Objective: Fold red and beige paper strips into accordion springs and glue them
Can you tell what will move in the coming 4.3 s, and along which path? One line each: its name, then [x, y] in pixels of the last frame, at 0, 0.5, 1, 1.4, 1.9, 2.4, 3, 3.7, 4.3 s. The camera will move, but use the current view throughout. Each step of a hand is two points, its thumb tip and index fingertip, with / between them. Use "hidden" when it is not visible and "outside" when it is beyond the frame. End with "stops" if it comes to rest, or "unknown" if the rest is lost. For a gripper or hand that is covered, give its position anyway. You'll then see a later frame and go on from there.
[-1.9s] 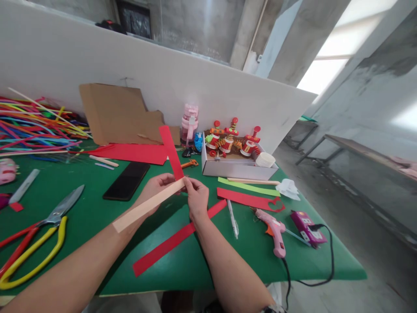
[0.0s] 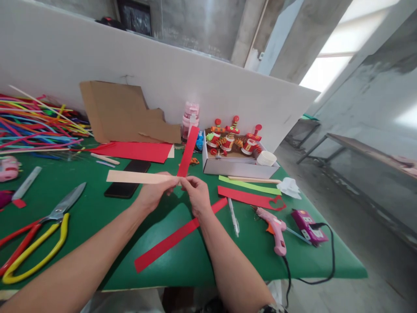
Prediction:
red and beige folded paper strips: [179, 179] [180, 177] [192, 175] [181, 177] [179, 175] [176, 179] stops
left hand: [180, 178]/[175, 183] [181, 176]/[178, 179] [161, 159]/[165, 163] [166, 167]/[170, 170] [177, 175]/[174, 173] [178, 177]/[176, 177] [178, 179]/[173, 180] [181, 179]/[178, 178] [178, 178]/[177, 182]
right hand: [182, 175]/[181, 182] [182, 174]/[178, 177] [198, 167]/[195, 172] [185, 173]/[183, 178] [180, 176]/[177, 178] [176, 179]/[174, 188] [180, 178]/[180, 184] stops

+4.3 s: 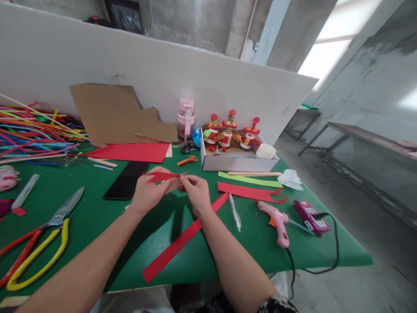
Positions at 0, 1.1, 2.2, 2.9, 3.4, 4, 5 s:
red and beige folded paper strips: [173, 177] [176, 186] [178, 181] [179, 181] [174, 179] [165, 173] [184, 181]
left hand: [175, 177]/[175, 180] [175, 181]/[175, 184] [178, 177]/[173, 184] [179, 177]/[175, 184] [174, 176]/[168, 179] [165, 170]/[159, 173] [181, 184]/[184, 186]
right hand: [180, 175]/[177, 180] [178, 182]/[174, 183] [177, 178]/[178, 179] [181, 172]/[181, 173] [200, 165]/[201, 167] [214, 163]/[205, 163] [184, 176]/[186, 180]

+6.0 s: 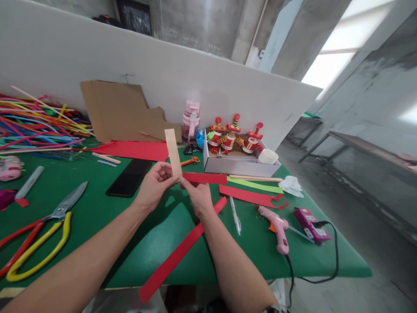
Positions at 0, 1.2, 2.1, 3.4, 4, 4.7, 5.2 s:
left hand: [181, 176]/[173, 168] [181, 174]/[175, 175] [185, 178]/[181, 181] [182, 176]/[180, 176] [177, 177]/[176, 175] [177, 182]/[176, 179] [181, 178]/[178, 178]

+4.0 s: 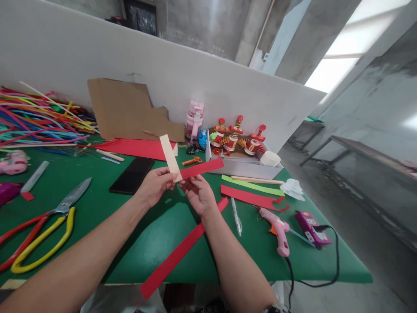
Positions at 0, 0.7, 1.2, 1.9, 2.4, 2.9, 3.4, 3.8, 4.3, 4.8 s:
red and beige folded paper strips: [179, 175] [177, 180] [180, 179] [188, 176] stops
left hand: [180, 176]/[179, 174] [180, 181]/[179, 178] [184, 178]/[181, 177] [185, 177]/[180, 181] [186, 178]/[180, 182] [185, 177]/[179, 181] [188, 178]/[186, 180] [187, 176]/[183, 181] [187, 178]/[182, 184] [186, 177]/[182, 180]
right hand: [186, 178]/[191, 177] [182, 175]/[183, 180] [184, 174]/[184, 178] [190, 171]/[188, 174] stops

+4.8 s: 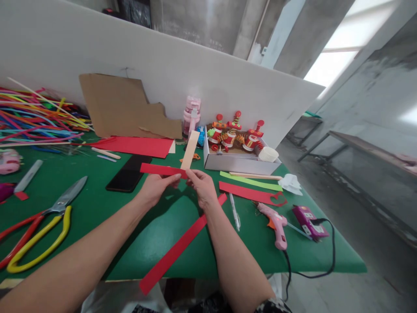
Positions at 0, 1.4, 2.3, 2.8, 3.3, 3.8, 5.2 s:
red and beige folded paper strips: [184, 172] [181, 174] [183, 170] [185, 173] [177, 178] [171, 169] [185, 167]
left hand: [183, 174]/[180, 177] [183, 177]/[182, 174] [173, 170]/[182, 169] [166, 170]/[181, 174] [182, 178]/[180, 174] [172, 165]/[167, 159] [169, 163]/[168, 158]
right hand: [187, 169]/[186, 173] [187, 171]/[185, 176] [190, 164]/[187, 170] [189, 166]/[189, 169] [185, 167]/[182, 173] [171, 182]/[178, 163] [186, 169]/[186, 165]

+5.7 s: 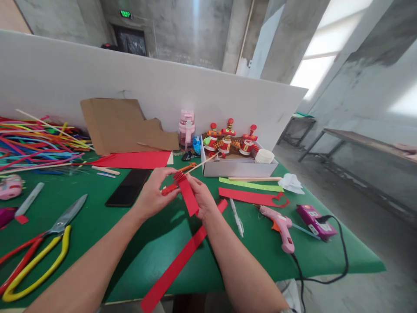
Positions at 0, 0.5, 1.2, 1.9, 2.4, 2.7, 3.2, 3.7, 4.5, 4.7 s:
red and beige folded paper strips: [182, 177] [179, 180] [177, 179] [179, 180] [177, 182] [176, 182] [176, 182] [175, 182] [177, 184] [185, 178]
left hand: [179, 187]/[179, 173] [177, 180]/[176, 180] [180, 180]/[176, 179] [181, 181]/[178, 181] [179, 182]/[176, 181] [179, 182]/[176, 182] [181, 181]/[175, 183] [182, 183]/[175, 184] [177, 184]/[176, 184] [182, 192]/[181, 182]
right hand: [185, 172]/[182, 177] [184, 172]/[182, 183] [179, 180]/[180, 182] [181, 179]/[182, 183] [179, 180]/[181, 182] [179, 181]/[180, 182] [178, 182]/[179, 183] [177, 184]/[178, 185] [182, 179]/[182, 181] [191, 175]/[188, 178]

